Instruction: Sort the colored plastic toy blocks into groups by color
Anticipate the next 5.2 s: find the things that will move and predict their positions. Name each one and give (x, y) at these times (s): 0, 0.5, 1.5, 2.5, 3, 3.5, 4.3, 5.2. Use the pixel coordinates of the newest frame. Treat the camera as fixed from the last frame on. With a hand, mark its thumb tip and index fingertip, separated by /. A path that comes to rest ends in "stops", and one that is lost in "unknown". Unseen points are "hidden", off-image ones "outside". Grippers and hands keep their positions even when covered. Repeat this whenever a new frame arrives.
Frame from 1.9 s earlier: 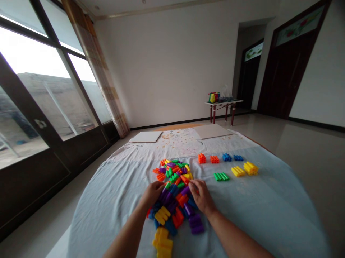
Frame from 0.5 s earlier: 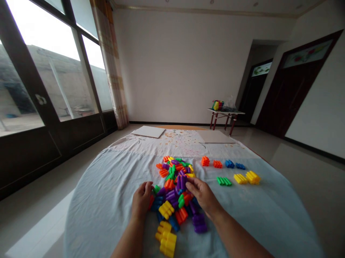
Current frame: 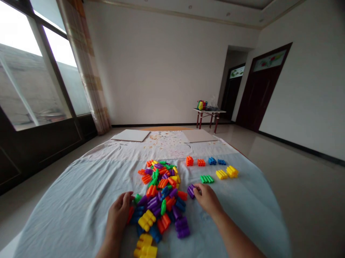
purple toy block: (191, 191) (196, 190) (211, 201) (210, 204) stops
purple toy block: (182, 228) (182, 228) (182, 228) (184, 222) (182, 237) (209, 198) stops
right hand: (195, 188)/(193, 186) (196, 191)/(195, 191) (208, 203)/(204, 193) (186, 237)/(187, 222) (189, 254)/(175, 231) (211, 213)/(201, 195) (214, 207)/(203, 192) (186, 204)/(181, 192)

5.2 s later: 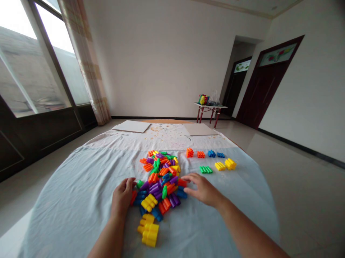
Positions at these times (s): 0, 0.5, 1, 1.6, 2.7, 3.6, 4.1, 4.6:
green toy block: (164, 192) (173, 193) (172, 195) (180, 200) (191, 203) (190, 212) (204, 167) (204, 168)
right hand: (186, 190)/(181, 179) (178, 199)/(173, 196) (172, 203)/(172, 195) (187, 202)/(179, 195) (193, 207)/(187, 200) (195, 221)/(185, 210) (207, 174)/(202, 165) (203, 171)/(200, 160)

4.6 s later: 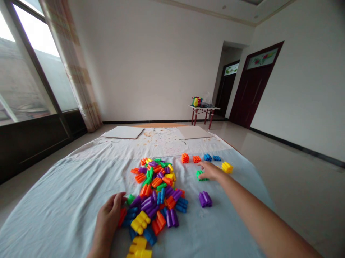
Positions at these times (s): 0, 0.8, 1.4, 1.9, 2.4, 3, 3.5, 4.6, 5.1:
green toy block: hidden hidden (153, 193) (154, 206) (167, 210) (162, 230) (165, 225) hidden (188, 177)
right hand: (200, 178)/(196, 166) (146, 167)/(151, 167) (154, 204)/(150, 193) (157, 212)/(153, 198) (174, 209)/(160, 204) (154, 251)/(154, 220) (167, 236)/(156, 217) (177, 182)/(168, 171) (169, 193)/(166, 178)

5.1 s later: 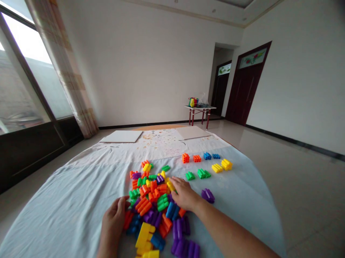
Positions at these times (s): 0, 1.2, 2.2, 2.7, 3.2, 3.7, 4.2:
orange toy block: (182, 212) (172, 224) (158, 194) (177, 195) (189, 176) (191, 162) (188, 167)
purple toy block: hidden (180, 217) (181, 199) (187, 223) stops
left hand: (125, 197)/(128, 198) (127, 195)/(129, 198) (153, 194)/(155, 194) (176, 193)/(176, 196) (120, 192)/(122, 191) (118, 198)/(122, 198) (121, 197)/(124, 198)
right hand: (173, 192)/(169, 178) (183, 230)/(178, 214) (183, 198)/(178, 197) (177, 212)/(178, 187) (192, 184)/(195, 169) (194, 165)/(189, 160) (192, 169)/(187, 165)

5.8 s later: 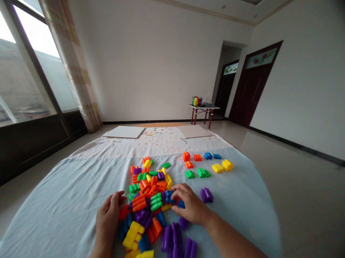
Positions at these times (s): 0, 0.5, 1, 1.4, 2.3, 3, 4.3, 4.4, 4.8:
blue toy block: (170, 196) (176, 194) (174, 198) (200, 159) (208, 154) stops
green toy block: (156, 201) (156, 201) (156, 201) (156, 201) (156, 201) (155, 203) (170, 195) (175, 190) (208, 176)
right hand: (174, 210)/(171, 201) (174, 205)/(171, 189) (176, 205)/(168, 193) (201, 163)/(199, 154) (211, 154)/(206, 149) (159, 211)/(155, 189) (172, 200)/(168, 192) (177, 195)/(173, 185) (211, 180)/(205, 173)

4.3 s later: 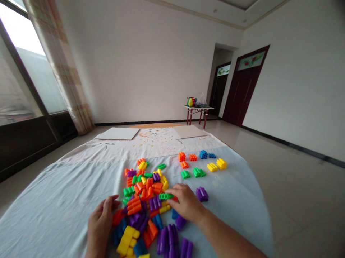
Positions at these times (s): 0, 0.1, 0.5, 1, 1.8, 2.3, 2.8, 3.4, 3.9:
green toy block: (166, 196) (170, 191) (203, 176) (206, 182) (203, 180) stops
blue toy block: (175, 213) (175, 213) (175, 213) (175, 213) (175, 213) (175, 213) (175, 213) (175, 213) (170, 204)
right hand: (168, 202)/(164, 194) (173, 196)/(169, 187) (206, 180)/(200, 173) (210, 185)/(209, 179) (209, 183)/(205, 175) (204, 205)/(193, 186) (207, 206)/(194, 192) (180, 213)/(172, 203) (175, 207)/(171, 203)

